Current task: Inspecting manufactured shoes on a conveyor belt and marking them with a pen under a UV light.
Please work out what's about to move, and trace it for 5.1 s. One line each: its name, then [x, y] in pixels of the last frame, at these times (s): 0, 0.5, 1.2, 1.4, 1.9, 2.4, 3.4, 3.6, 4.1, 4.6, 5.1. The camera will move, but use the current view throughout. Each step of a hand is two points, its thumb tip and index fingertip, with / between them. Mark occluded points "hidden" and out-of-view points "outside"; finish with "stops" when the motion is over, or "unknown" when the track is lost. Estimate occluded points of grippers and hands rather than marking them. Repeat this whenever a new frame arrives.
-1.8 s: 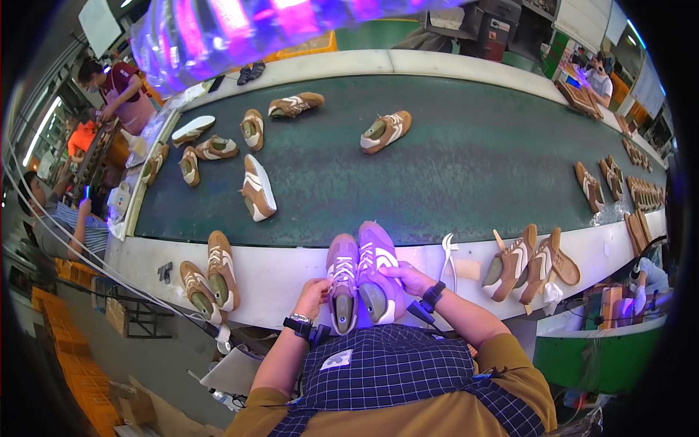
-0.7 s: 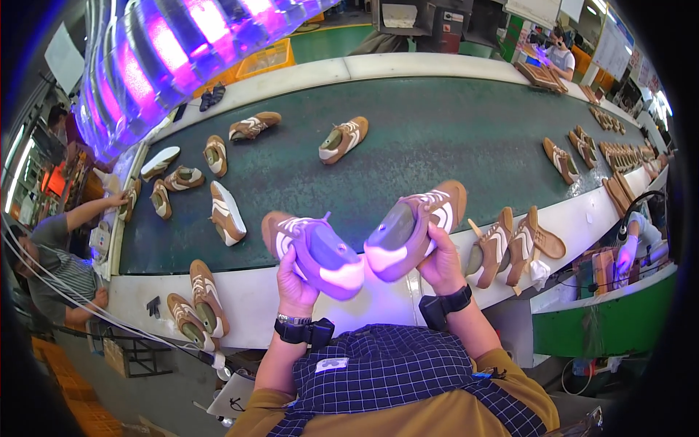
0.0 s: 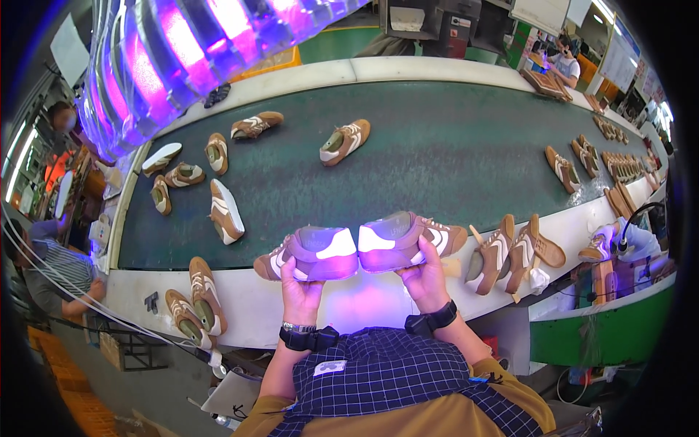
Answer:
brown sneaker with white stripes: [308, 255] [310, 253] [305, 255] [305, 260] [270, 209] [264, 210] stops
brown sneaker with white stripes: [410, 241] [413, 243] [417, 245] [417, 249] [410, 270] [377, 160] [360, 120] stops
brown sneaker with white stripes: [491, 256] [491, 256] [491, 256] [491, 256] [491, 256] [491, 256] [492, 249] [493, 248] [435, 247] [397, 257] [397, 259]
brown sneaker with white stripes: [206, 296] [206, 296] [206, 296] [206, 296] [206, 296] [206, 296] [206, 296] [206, 296] [206, 296] [210, 291] [258, 284]
left hand: [291, 257]/[299, 243] [294, 255]/[302, 241] [295, 258]/[297, 243] [295, 260]/[299, 247] [253, 228]/[271, 237] [285, 277]/[296, 280] [326, 271]/[332, 273] [313, 278]/[318, 280] [283, 284]/[289, 284] [212, 305]/[195, 306] [275, 300]/[252, 296]

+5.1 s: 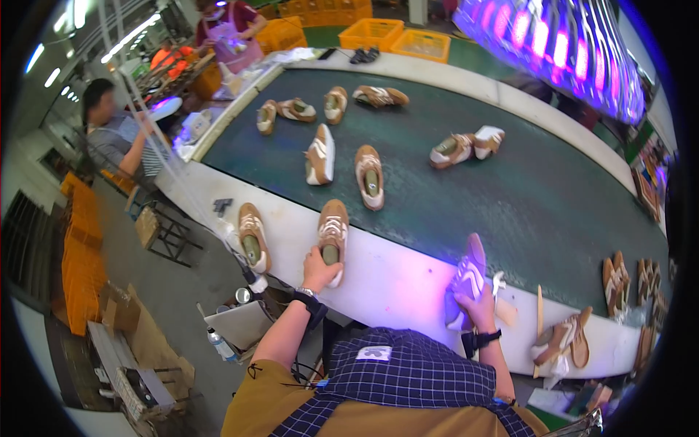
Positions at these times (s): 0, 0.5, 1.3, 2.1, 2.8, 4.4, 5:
brown sneaker with white stripes: [466, 282] [467, 281] [498, 271] [508, 272] [507, 274] [505, 273] [495, 288]
brown sneaker with white stripes: [332, 240] [411, 267] [446, 249] [428, 238] hidden [430, 245] [443, 270]
left hand: [338, 263]/[319, 248] [401, 286]/[401, 262] [422, 249]/[436, 244] [416, 237]/[420, 227] unknown
right hand: [458, 297]/[473, 279] [467, 294]/[468, 281] [516, 269]/[503, 256] [516, 276]/[509, 262] [514, 277]/[508, 263] [513, 275]/[504, 262] [490, 302]/[490, 305]

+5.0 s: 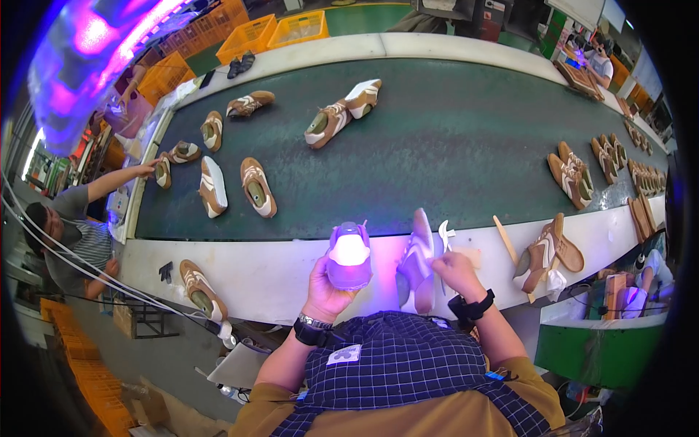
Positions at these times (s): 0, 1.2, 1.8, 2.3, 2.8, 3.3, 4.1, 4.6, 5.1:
brown sneaker with white stripes: [348, 256] [354, 251] [354, 248] [353, 262] [366, 265] [364, 278] [368, 285] stops
slim marking pen: hidden [374, 255] [392, 233] [396, 235] [399, 238] [403, 240] [405, 228] [408, 232] [413, 232]
left hand: [323, 255]/[350, 244] [354, 272]/[350, 220] [368, 275]/[339, 220] [374, 280]/[339, 233] [379, 288]/[351, 240] [374, 295]/[362, 259] [373, 302]/[364, 266] [374, 302]/[365, 265] [376, 298]/[367, 261]
right hand: [430, 260]/[434, 262] [356, 274]/[362, 230] [368, 268]/[367, 231] [373, 280]/[368, 245] [394, 271]/[385, 245] [402, 239]/[390, 233] [383, 251]/[383, 250] stops

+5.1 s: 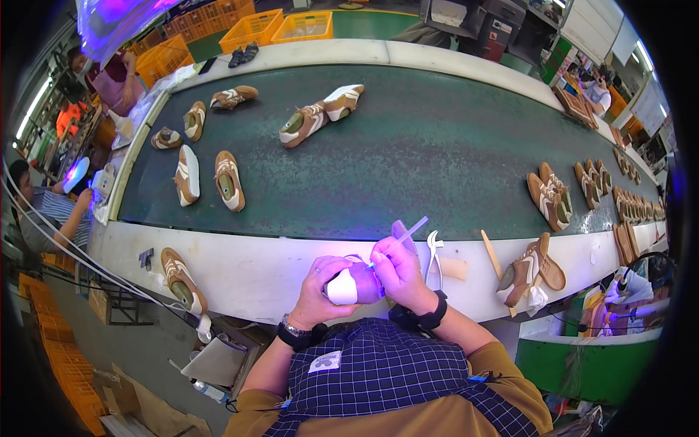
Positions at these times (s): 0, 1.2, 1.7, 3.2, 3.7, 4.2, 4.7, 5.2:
brown sneaker with white stripes: [353, 284] [353, 279] [352, 277] [348, 270] [346, 268] [343, 264] [341, 258] [340, 252]
slim marking pen: [402, 238] [406, 239] [410, 244] [408, 244] [408, 248] [406, 253] [402, 257] [394, 266]
left hand: [358, 302]/[352, 264] [358, 296]/[351, 258] [358, 294]/[350, 258] [355, 289]/[344, 251] [352, 286]/[341, 249] [349, 283]/[338, 245] [349, 278]/[336, 239] [347, 271]/[335, 232]

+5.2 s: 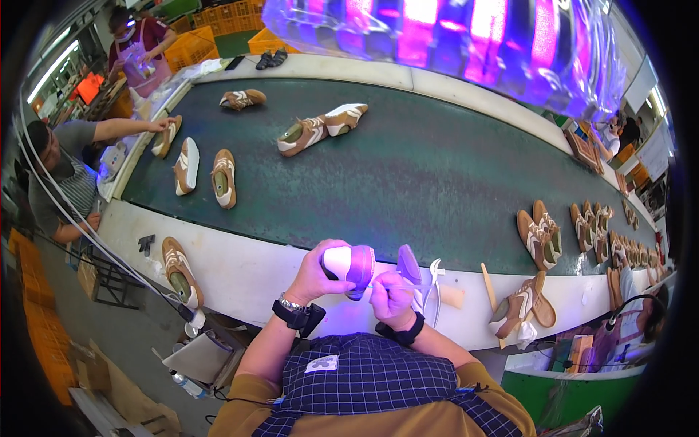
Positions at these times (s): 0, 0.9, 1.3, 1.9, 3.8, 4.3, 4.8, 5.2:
brown sneaker with white stripes: [410, 268] [410, 268] [410, 268] [410, 268] [411, 299] [448, 269] stops
brown sneaker with white stripes: [348, 267] [361, 271] [363, 272] [378, 268] [325, 287] [336, 262] [339, 255] [345, 255]
slim marking pen: [401, 286] [422, 264] [424, 264] [440, 249] hidden hidden hidden hidden
left hand: [353, 286]/[346, 247] [348, 290]/[370, 259] [350, 290]/[372, 259] [362, 288]/[381, 255] [316, 286]/[335, 277] [320, 264]/[330, 247] [326, 257]/[336, 245] [334, 254]/[344, 245]
right hand: [378, 281]/[378, 281] [391, 268]/[389, 270] [394, 269]/[392, 270] [426, 248]/[420, 250] [398, 309]/[409, 300] [450, 274]/[441, 255] [450, 272]/[442, 258] [453, 275]/[445, 262]

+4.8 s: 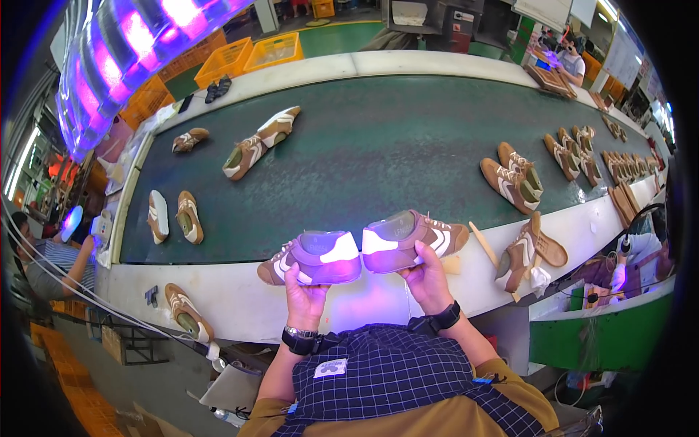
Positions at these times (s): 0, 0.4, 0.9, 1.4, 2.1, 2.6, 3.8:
brown sneaker with white stripes: [413, 240] [418, 244] [416, 244] [418, 245] [413, 258] [403, 265] [322, 136]
brown sneaker with white stripes: [311, 258] [318, 255] [318, 257] [312, 257] [320, 266] [251, 191] [251, 191]
left hand: [295, 264]/[304, 249] [302, 259]/[312, 247] [302, 261]/[313, 249] [301, 260]/[309, 247] [297, 255]/[313, 244] [260, 236]/[270, 240] [201, 309]/[195, 309]
right hand: [420, 244]/[411, 232] [424, 246]/[416, 235] [422, 246]/[414, 237] [421, 248]/[414, 238] [428, 256]/[411, 246] [416, 260]/[394, 257] [514, 259]/[520, 261]

